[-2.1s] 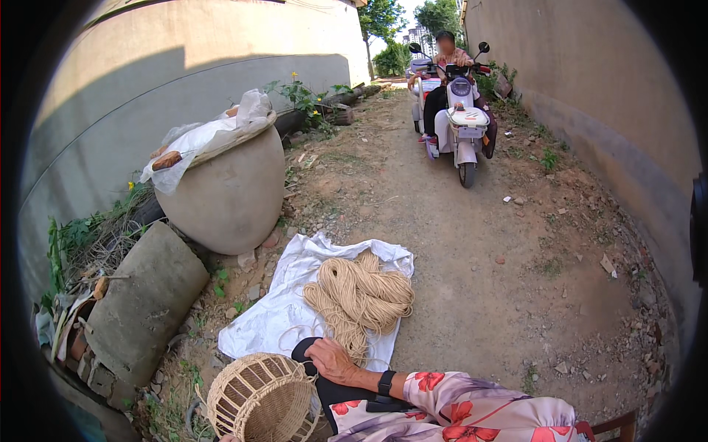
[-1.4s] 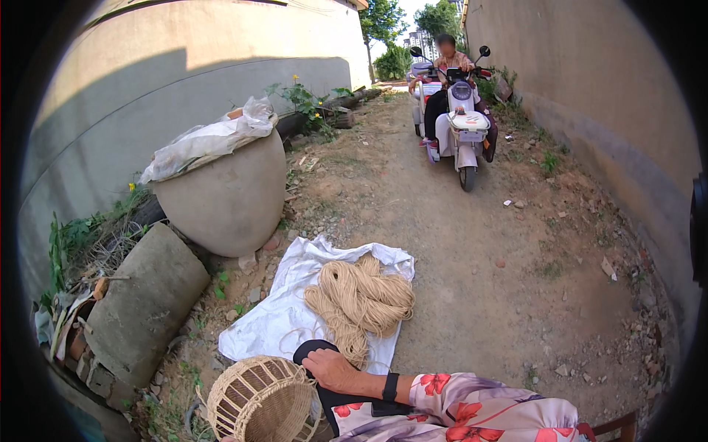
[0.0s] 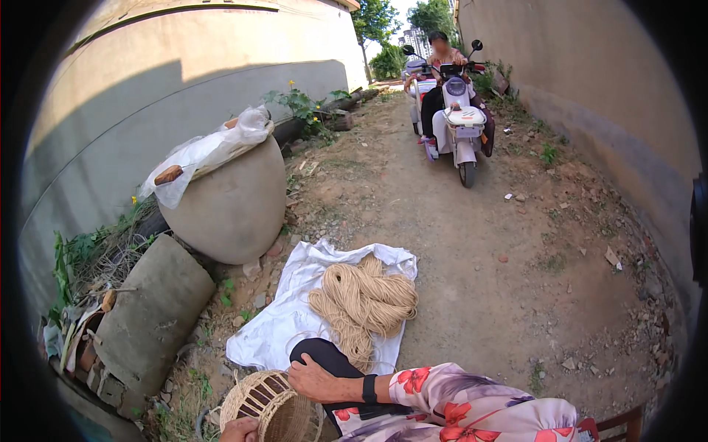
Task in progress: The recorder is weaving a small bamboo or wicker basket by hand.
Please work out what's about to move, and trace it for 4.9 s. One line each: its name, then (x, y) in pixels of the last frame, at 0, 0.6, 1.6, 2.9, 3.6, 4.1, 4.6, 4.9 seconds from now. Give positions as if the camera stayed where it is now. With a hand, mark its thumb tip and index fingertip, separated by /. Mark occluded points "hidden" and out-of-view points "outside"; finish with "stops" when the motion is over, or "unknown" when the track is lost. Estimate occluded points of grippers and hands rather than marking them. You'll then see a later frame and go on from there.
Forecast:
left hand: (255, 418)/(258, 425) (257, 419)/(257, 424) (264, 411)/(267, 410) stops
right hand: (300, 388)/(299, 382) (303, 392)/(298, 385) (306, 383)/(306, 379) (307, 382)/(308, 378) (307, 381)/(308, 378) (306, 382)/(307, 377) (307, 380)/(307, 376) (306, 368)/(305, 367)

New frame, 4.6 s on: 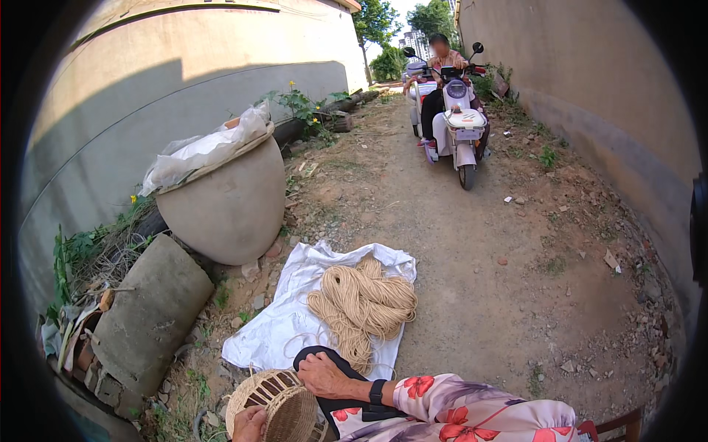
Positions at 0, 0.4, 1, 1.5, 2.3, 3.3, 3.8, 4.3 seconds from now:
small woven basket: (273, 408) (275, 416) (267, 420) (266, 422) (275, 412) (274, 412) (274, 414) (261, 421)
left hand: (262, 412)/(267, 409) (267, 414)/(270, 411) (260, 430)/(261, 435) (236, 405)/(231, 404) (256, 419)/(242, 405) (259, 429)/(254, 423) outside outside
right hand: (305, 384)/(306, 379) (304, 372)/(303, 370) (282, 398)/(272, 398) (280, 421)/(264, 412) (270, 421)/(271, 415) (271, 427)/(265, 422) (274, 425)/(265, 420) outside/(239, 433)

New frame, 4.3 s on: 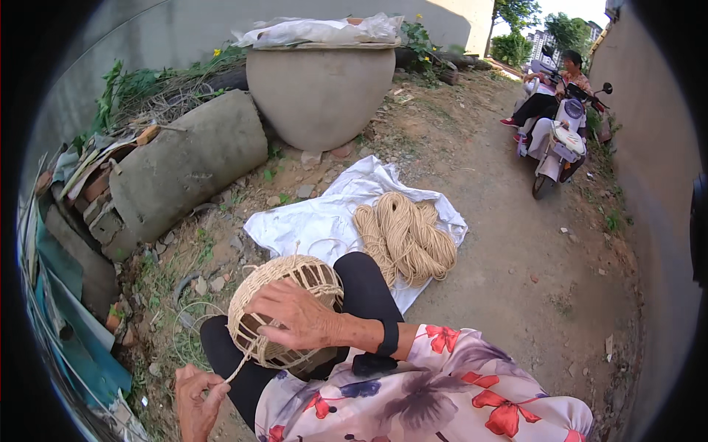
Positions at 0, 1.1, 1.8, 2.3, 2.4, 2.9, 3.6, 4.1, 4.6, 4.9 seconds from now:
small woven basket: (288, 309) (273, 315) (275, 307) (271, 307) (272, 308) (278, 303) (271, 308) (277, 306) (278, 302) (284, 303)
left hand: (228, 390)/(220, 382) (264, 327)/(264, 300) (272, 313)/(278, 289) (249, 333)/(239, 308) (251, 332)/(243, 305) (263, 330)/(252, 295) (244, 395)/(250, 386) (256, 353)/(248, 339) (262, 331)/(269, 340) (272, 306)/(274, 313)
right hand: (265, 334)/(254, 314) (284, 314)/(284, 312) (297, 303)/(294, 297) (273, 319)/(271, 315) (278, 316)/(278, 313) (274, 323)/(274, 318) (289, 319)/(269, 307) (295, 321)/(271, 312) (313, 299)/(299, 290) (332, 298)/(319, 285)

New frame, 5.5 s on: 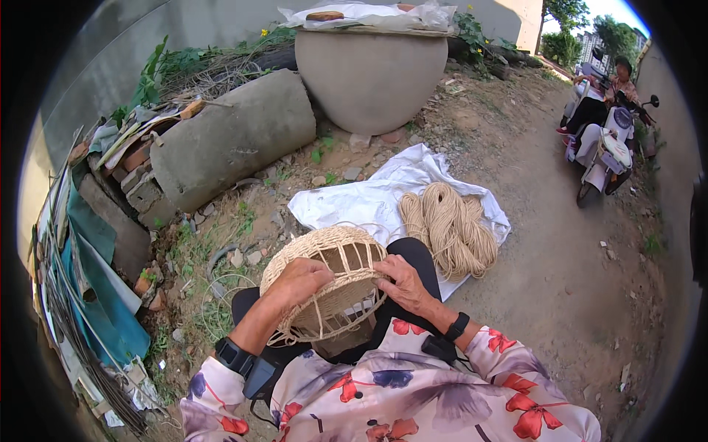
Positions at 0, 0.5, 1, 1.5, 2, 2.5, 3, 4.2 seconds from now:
small woven basket: (326, 285) (326, 279) (324, 275) (323, 279) (312, 284) stops
left hand: (327, 277)/(324, 286) (326, 281)/(316, 288) (324, 280)/(319, 283) (301, 296)/(292, 300) (313, 278)/(326, 253) (309, 277)/(317, 235) (299, 283)/(308, 253) (278, 309)/(278, 307)
right hand: (378, 283)/(369, 267) (542, 147)/(559, 134) (413, 237)/(406, 232) (333, 287)/(320, 278) (361, 273)/(361, 269) (344, 269)/(345, 267) (346, 272)/(339, 259) (340, 277)/(326, 276)

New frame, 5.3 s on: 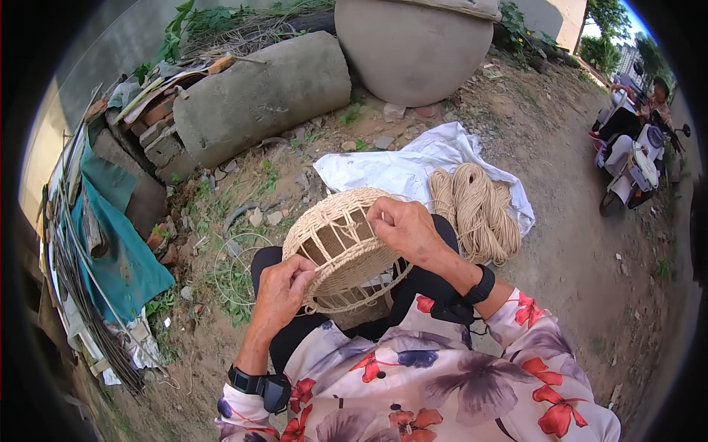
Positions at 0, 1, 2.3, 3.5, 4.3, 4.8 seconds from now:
small woven basket: (347, 250) (344, 251) (346, 250) (347, 250) (332, 257) (350, 244)
loose length of beige cord: (404, 199) (404, 199) (404, 199) (404, 199) (388, 230) (391, 228)
left hand: (311, 273)/(311, 270) (314, 261)/(320, 237) (309, 284)/(315, 273) (289, 280)/(294, 280) (272, 287)/(274, 294) (283, 277)/(284, 289)
right hand: (376, 226)/(370, 220) (361, 254)/(364, 252) (365, 264)/(350, 259) (468, 231)/(463, 227) (434, 285)/(433, 286) (422, 286)/(424, 286)

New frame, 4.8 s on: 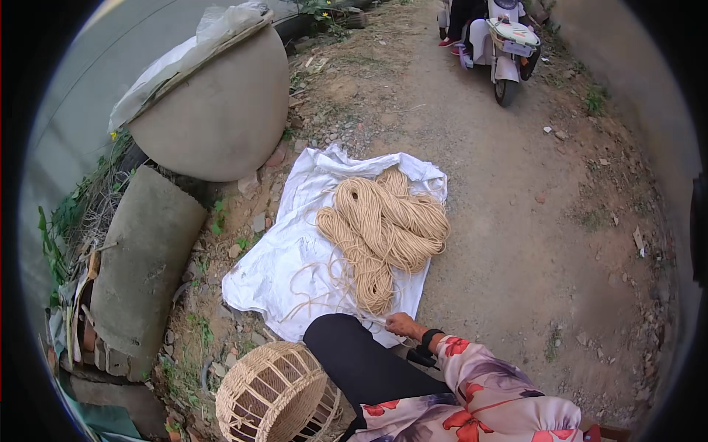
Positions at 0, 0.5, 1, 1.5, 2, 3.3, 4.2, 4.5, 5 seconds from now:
small woven basket: (277, 393) (295, 399) stops
loose length of beige cord: (323, 294) (269, 291) (278, 425) (266, 407) (240, 386) (196, 349) (252, 400) (250, 396) outside
left hand: outside outside/(262, 439) outside outside outside outside outside outside outside
right hand: (385, 327)/(388, 325) (342, 318)/(339, 317) outside (320, 405)/(330, 405) (275, 380)/(284, 368) (269, 336)/(275, 323) (308, 376)/(307, 367) (307, 361)/(312, 355) outside/(262, 439)

